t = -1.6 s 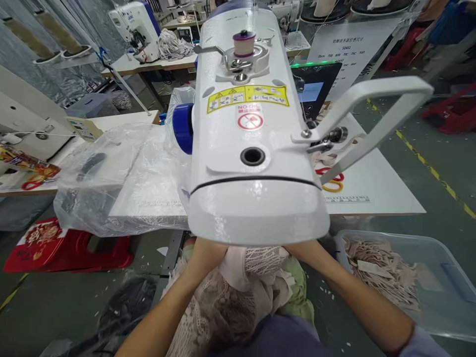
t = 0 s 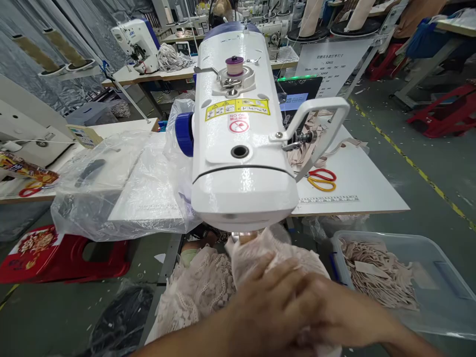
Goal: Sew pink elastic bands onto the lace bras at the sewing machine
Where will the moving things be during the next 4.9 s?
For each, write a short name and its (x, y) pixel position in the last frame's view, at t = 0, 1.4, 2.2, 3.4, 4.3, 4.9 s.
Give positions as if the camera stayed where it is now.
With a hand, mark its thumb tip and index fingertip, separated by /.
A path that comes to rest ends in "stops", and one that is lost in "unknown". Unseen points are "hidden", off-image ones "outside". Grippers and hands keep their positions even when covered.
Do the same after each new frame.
pale pink lace bra: (275, 263) (234, 280) (255, 252) (236, 272) (258, 257) (280, 252)
left hand: outside/(314, 308) (228, 225)/(225, 222) (224, 222)/(222, 231) (228, 224)/(231, 226) (266, 282)/(244, 249) (254, 286)/(256, 266)
right hand: (294, 331)/(295, 343) (262, 228)/(259, 222) (289, 224)/(285, 222) (248, 229)/(272, 237) (272, 235)/(280, 246) (290, 237)/(288, 232)

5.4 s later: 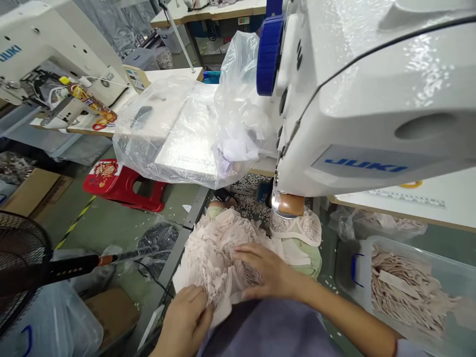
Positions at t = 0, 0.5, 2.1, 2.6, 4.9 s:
pale pink lace bra: (239, 260) (297, 290) (278, 239) (285, 233) (283, 228)
left hand: (210, 298)/(206, 318) (275, 253)/(269, 259) unknown
right hand: (242, 291)/(235, 261) outside/(315, 351) (301, 197)/(301, 209) (315, 243)/(298, 240) (298, 202)/(294, 188)

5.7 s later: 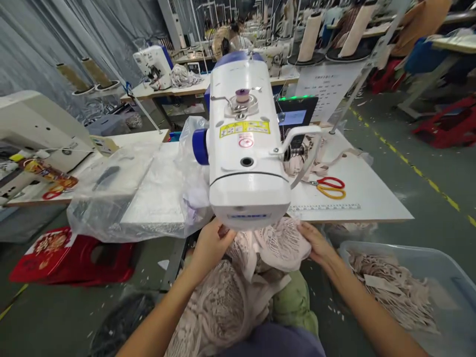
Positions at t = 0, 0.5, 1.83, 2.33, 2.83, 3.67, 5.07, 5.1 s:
pale pink lace bra: (257, 256) (271, 262) (249, 268) (258, 257) (276, 253) hidden (278, 242) (278, 242)
pale pink lace bra: hidden hidden hidden hidden hidden (213, 307) (265, 296) (263, 289)
left hand: (233, 230)/(228, 237) (246, 253)/(243, 243) (226, 242)/(222, 235) (269, 273)/(261, 252) (249, 260)/(251, 239) (175, 336)/outside (272, 272)/(252, 284) (266, 266)/(249, 277)
right hand: (294, 226)/(285, 225) (305, 250)/(300, 257) (261, 232)/(273, 244) (274, 236)/(283, 249) (311, 234)/(316, 245) unknown

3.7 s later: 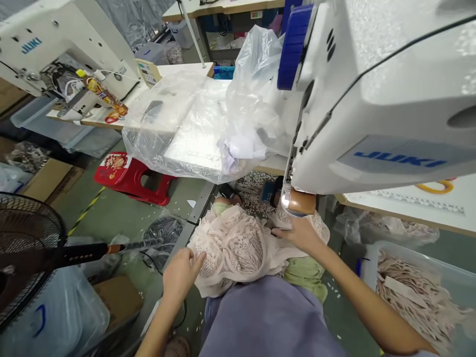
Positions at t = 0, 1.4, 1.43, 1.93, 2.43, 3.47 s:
pale pink lace bra: (234, 248) (302, 261) (301, 255) (281, 237) (272, 234) (319, 247)
left hand: (202, 256)/(196, 270) (319, 244)/(291, 246) (314, 235)/(288, 239) (269, 196)/(272, 201) (271, 194)/(267, 196) (362, 340)/(388, 292)

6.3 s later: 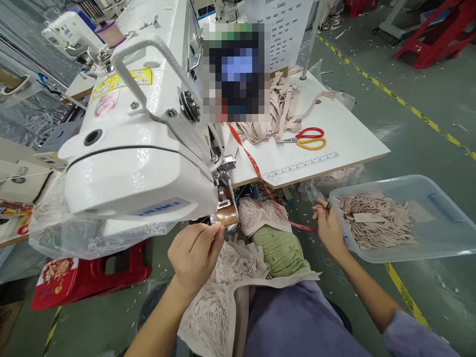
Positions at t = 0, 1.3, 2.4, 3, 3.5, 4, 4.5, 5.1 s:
black thread snips on red cord: (326, 208) (257, 229) (228, 213) (302, 207) (245, 240) (285, 199) hidden hidden
left hand: (219, 228)/(221, 229) (207, 212)/(206, 227) (208, 210)/(207, 229) (230, 229)/(231, 229) (232, 231)/(234, 239) (214, 213)/(217, 228) (214, 213)/(216, 232) (214, 211)/(214, 234)
right hand: (313, 202)/(311, 200) (247, 226)/(246, 232) (222, 205)/(214, 206) (287, 215)/(290, 220) (240, 224)/(243, 246) (282, 214)/(283, 205) (276, 218)/(276, 209) (272, 216)/(269, 210)

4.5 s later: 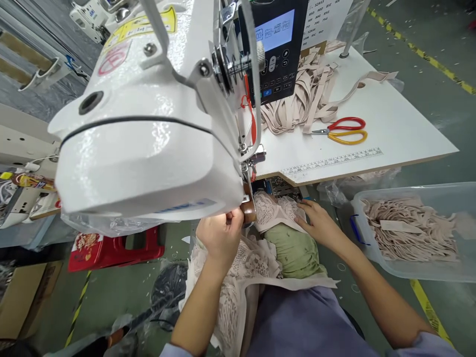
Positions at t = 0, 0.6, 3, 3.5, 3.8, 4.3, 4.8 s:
pale pink lace bra: (244, 276) (244, 276) hidden hidden hidden (246, 259) (240, 245)

